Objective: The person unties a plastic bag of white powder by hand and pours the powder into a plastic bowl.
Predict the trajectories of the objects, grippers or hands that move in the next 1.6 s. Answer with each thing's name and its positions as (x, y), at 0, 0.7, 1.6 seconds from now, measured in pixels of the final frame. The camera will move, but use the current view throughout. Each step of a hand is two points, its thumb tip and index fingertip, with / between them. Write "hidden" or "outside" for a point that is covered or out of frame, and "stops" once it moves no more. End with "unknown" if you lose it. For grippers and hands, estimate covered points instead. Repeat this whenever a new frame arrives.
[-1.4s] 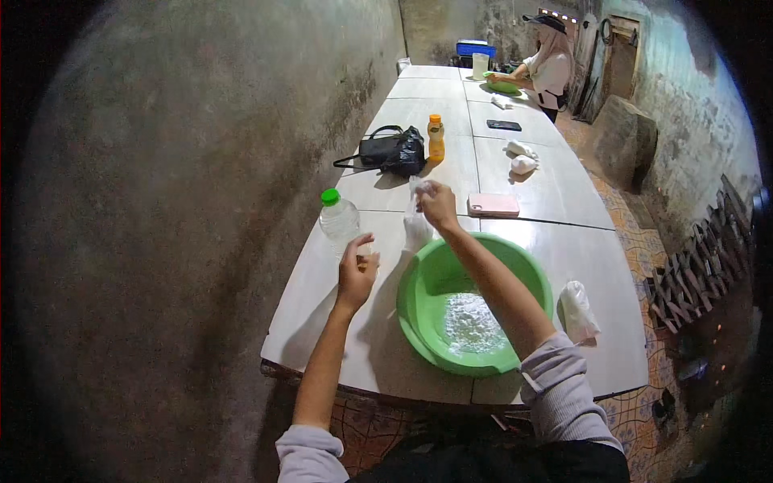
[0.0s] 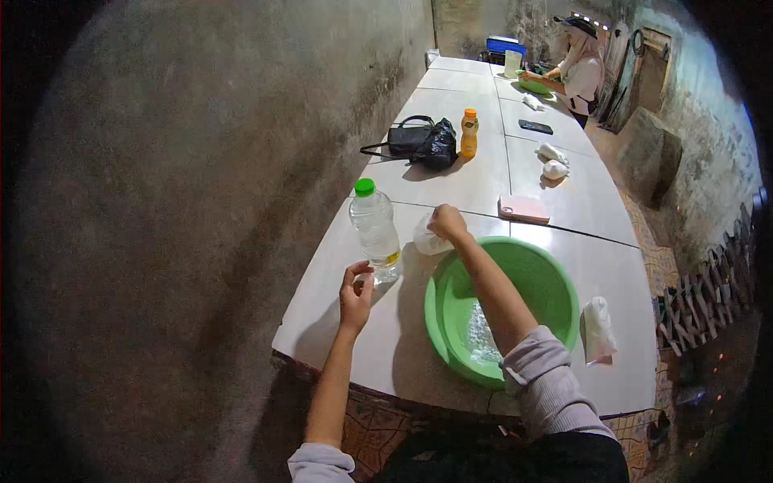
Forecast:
right hand: (432, 219)/(434, 218) (415, 223)/(430, 204) (404, 227)/(406, 221)

